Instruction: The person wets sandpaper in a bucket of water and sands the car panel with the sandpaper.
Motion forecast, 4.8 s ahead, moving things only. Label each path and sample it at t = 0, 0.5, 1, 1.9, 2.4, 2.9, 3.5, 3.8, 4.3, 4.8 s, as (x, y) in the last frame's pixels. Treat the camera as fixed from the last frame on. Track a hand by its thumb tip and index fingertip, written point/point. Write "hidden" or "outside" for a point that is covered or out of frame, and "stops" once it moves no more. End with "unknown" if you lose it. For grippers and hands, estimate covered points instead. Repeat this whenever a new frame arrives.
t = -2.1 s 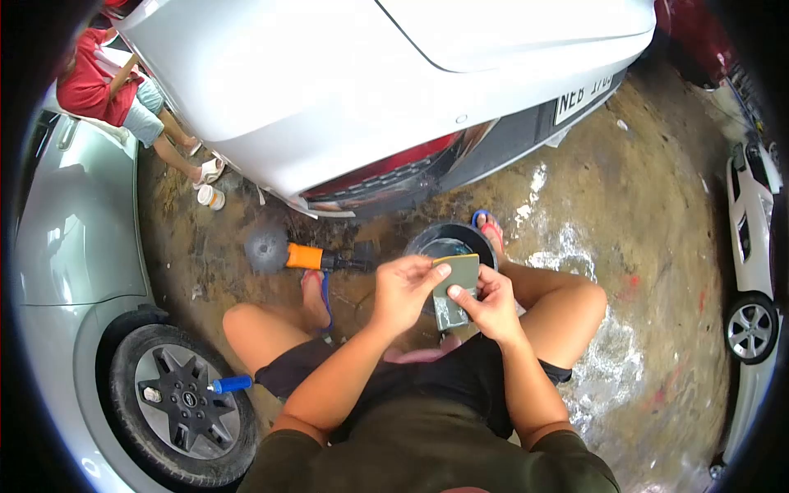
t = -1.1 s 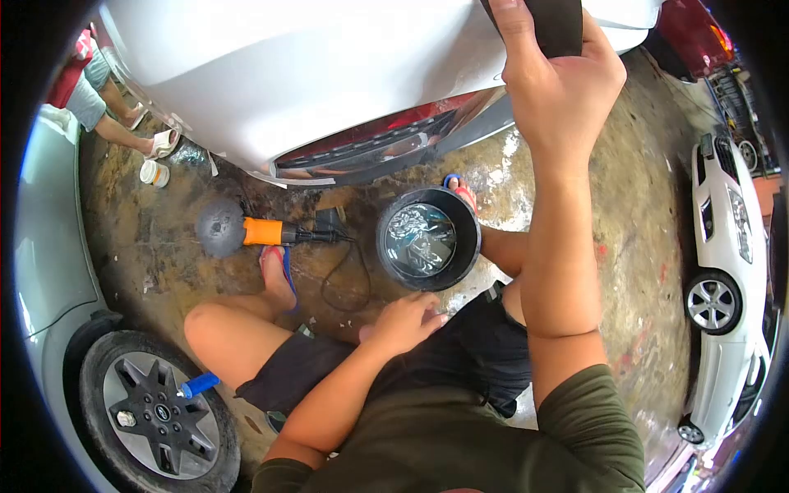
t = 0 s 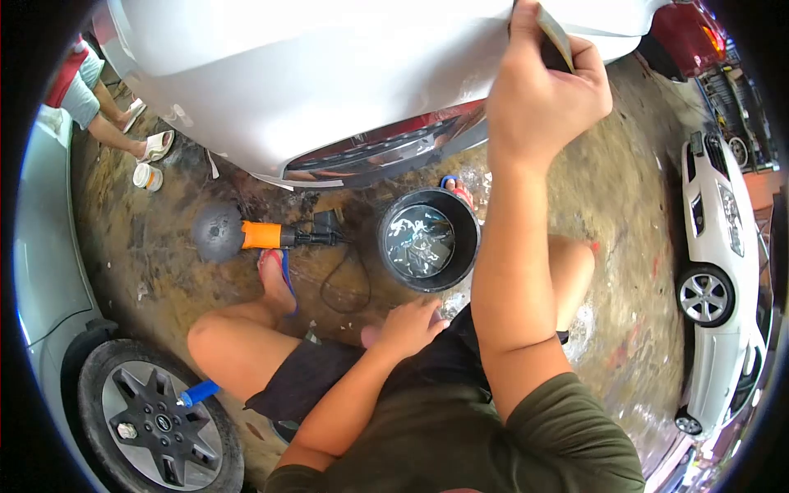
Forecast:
folded gray sandpaper with yellow backing: (554, 41) (537, 35) (525, 35) (554, 36) (563, 43) (571, 59) (562, 51) (571, 49) (539, 49) (563, 38)
left hand: (446, 321)/(436, 307) (441, 338)/(417, 343) stops
right hand: (533, 2)/(529, 38) outside/(506, 21) outside/(507, 40) (531, 10)/(545, 36) (557, 7)/(554, 28) (551, 14)/(541, 15) (537, 14)/(527, 18) (542, 17)/(537, 24) (518, 4)/(512, 11) outside/(537, 5)

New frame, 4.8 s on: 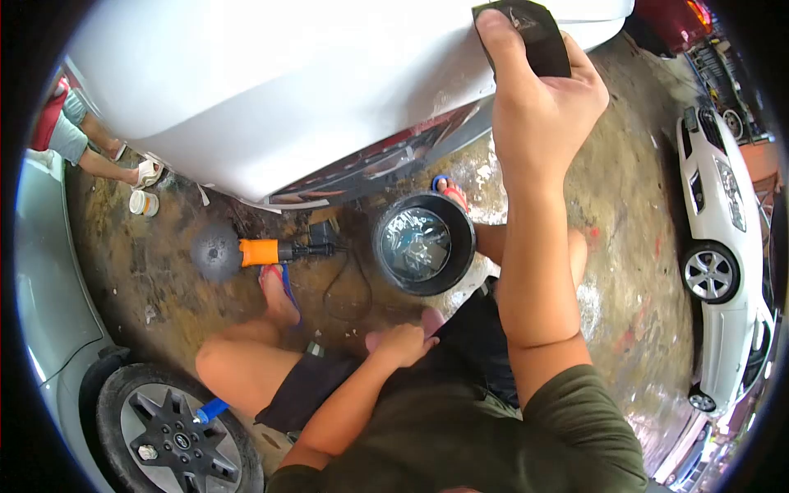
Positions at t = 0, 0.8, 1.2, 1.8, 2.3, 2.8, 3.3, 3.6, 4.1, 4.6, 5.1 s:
folded gray sandpaper with yellow backing: (533, 35) (509, 50) (507, 51) (530, 45) (551, 59) (301, 421) (338, 401) (338, 401) hidden hidden hidden
left hand: (439, 342)/(415, 346) (439, 341)/(415, 344) (440, 341)/(415, 344) (438, 341)/(415, 342) (434, 340)/(416, 336) (283, 437)/(301, 442) (335, 410)/(331, 410) (326, 416)/(326, 419) (313, 397)/(307, 401) (336, 402)/(336, 401) (332, 422)/(331, 415)
right hand: outside/(494, 7) (476, 6)/(472, 9) (478, 2)/(468, 19) (497, 18)/(499, 27) (511, 48)/(520, 41) (255, 441)/(234, 424) (277, 375)/(275, 359) (276, 374)/(276, 359) (301, 358)/(304, 344) (295, 359)/(298, 347) (305, 347)/(306, 336)

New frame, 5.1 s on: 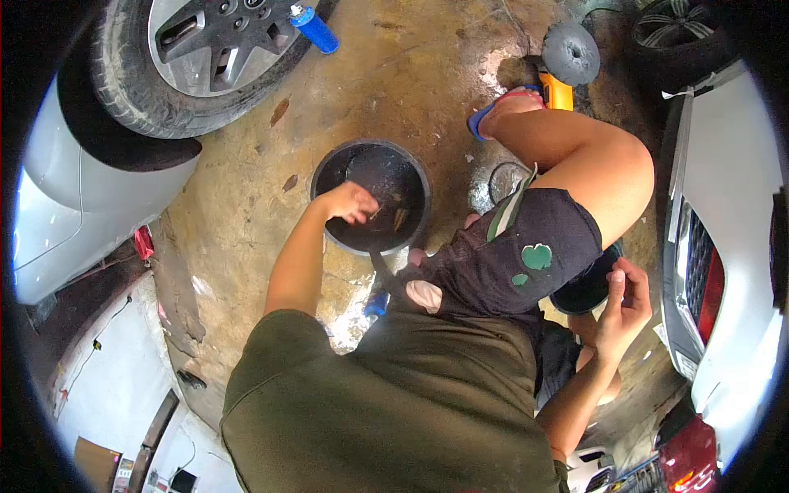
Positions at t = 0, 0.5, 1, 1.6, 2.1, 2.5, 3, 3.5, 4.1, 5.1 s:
gray sandpaper with printed yellow backing: hidden hidden hidden hidden hidden (364, 176) (352, 175) (353, 182) (363, 192) (367, 176)
left hand: (368, 206)/(372, 199) (397, 197)/(388, 180) (366, 221)/(378, 215) (367, 218)/(390, 201) (362, 206)/(364, 198) (355, 175)/(362, 179) (342, 165)/(345, 180) (306, 160)/(347, 185) (347, 180)/(358, 192) (374, 199)/(379, 201)
right hand: (619, 271)/(619, 264) (616, 278)/(617, 278) (582, 332)/(589, 336) (585, 324)/(592, 330) (597, 319)/(600, 316) (585, 298)/(588, 293) (582, 296)/(583, 288) (575, 295)/(576, 289) (573, 294)/(575, 289) (569, 303)/(571, 300)

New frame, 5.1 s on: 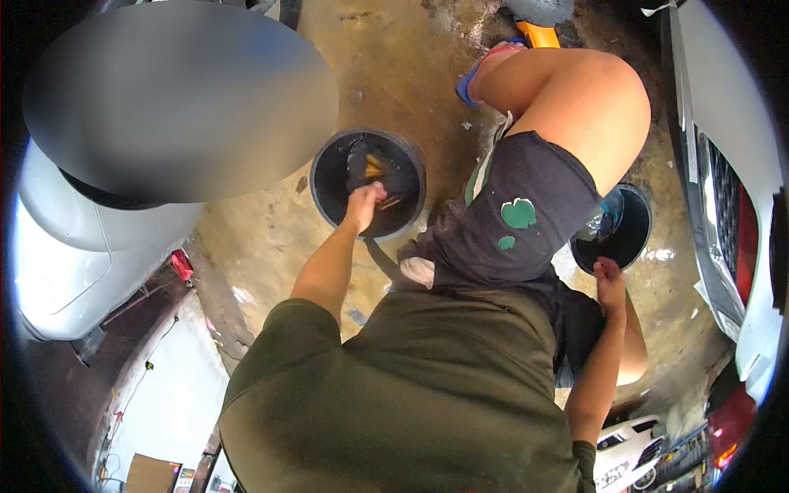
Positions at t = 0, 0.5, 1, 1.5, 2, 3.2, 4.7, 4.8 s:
left hand: (376, 185)/(384, 186) (362, 158)/(363, 154) (374, 164)/(360, 148) (399, 186)/(386, 170) (399, 192)/(404, 199) (416, 170)/(413, 169) (364, 203)/(367, 196) (353, 191)/(352, 184)
right hand: (597, 265)/(599, 260) (596, 258)/(598, 254) (595, 261)/(597, 255) (581, 255)/(583, 251) (582, 253)/(585, 250) (581, 247)/(585, 241) (580, 248)/(580, 243) (580, 248)/(580, 244)

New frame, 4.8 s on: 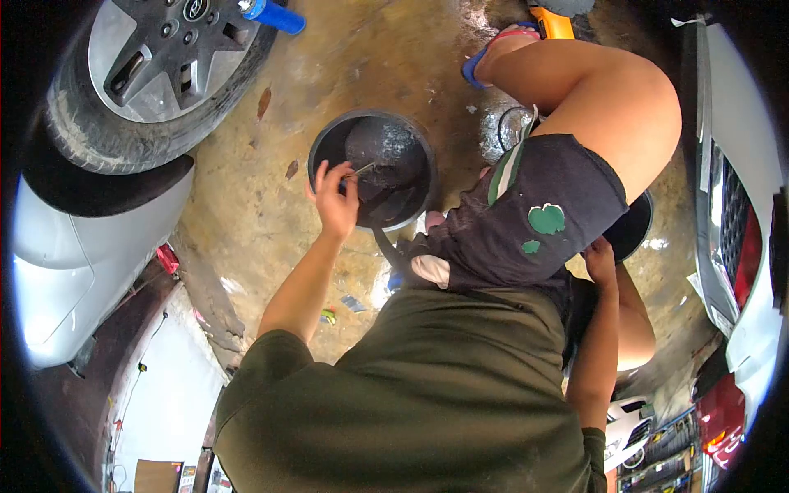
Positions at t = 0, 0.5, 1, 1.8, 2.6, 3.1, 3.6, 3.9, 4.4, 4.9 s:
black plastic bucket: (372, 169) (372, 169) (372, 169) (372, 169) (372, 169) (372, 169) (337, 167) (296, 171) (285, 175) (295, 179)
small olive-gray sandpaper piece: (362, 170) (404, 210) (404, 214) (404, 214) (404, 214) (404, 214) hidden hidden hidden hidden
small dark gray sandpaper piece: hidden hidden hidden hidden hidden hidden (610, 226) (612, 228) (636, 234) (658, 259)
left hand: (351, 179)/(350, 171) (403, 233)/(400, 222) (386, 147)/(363, 135) (401, 156)/(408, 157) (394, 154)/(390, 166) (364, 153)/(370, 149) (344, 239)/(331, 210) (325, 221)/(313, 203) (307, 173)/(311, 173) (341, 173)/(338, 156)
right hand: (582, 239)/(582, 235) (582, 238)/(582, 235) (584, 246)/(585, 241) (579, 241)/(585, 228) (583, 238)/(588, 230) (580, 236)/(582, 231) (599, 237)/(599, 235) (592, 230)/(589, 229) (594, 228)/(599, 225) (590, 201)/(587, 193)

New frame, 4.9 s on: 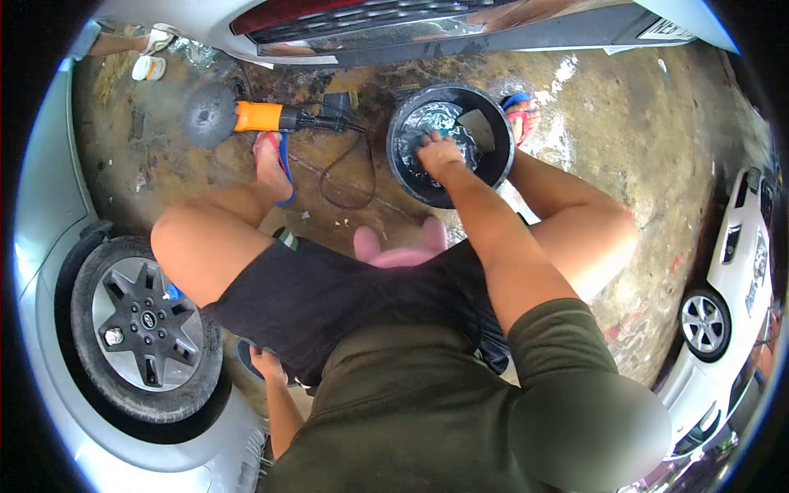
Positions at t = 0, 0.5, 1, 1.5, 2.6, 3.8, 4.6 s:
black plastic bucket: (256, 360) (276, 390) hidden hidden hidden hidden hidden
gray sandpaper with printed yellow backing: hidden (458, 136) (461, 160) (459, 163) (444, 139) (436, 155) (446, 141)
left hand: (265, 341)/(260, 333) (205, 221)/(173, 209) (452, 147)/(450, 151) (444, 143)/(444, 151) (418, 147)/(423, 126) (423, 133)/(420, 135) (421, 154)/(416, 145)
right hand: (425, 157)/(422, 153) (465, 147)/(472, 144) (456, 161)/(471, 166) (461, 170)/(471, 170) (487, 146)/(480, 146) (445, 158)/(447, 171) (440, 155)/(449, 147)

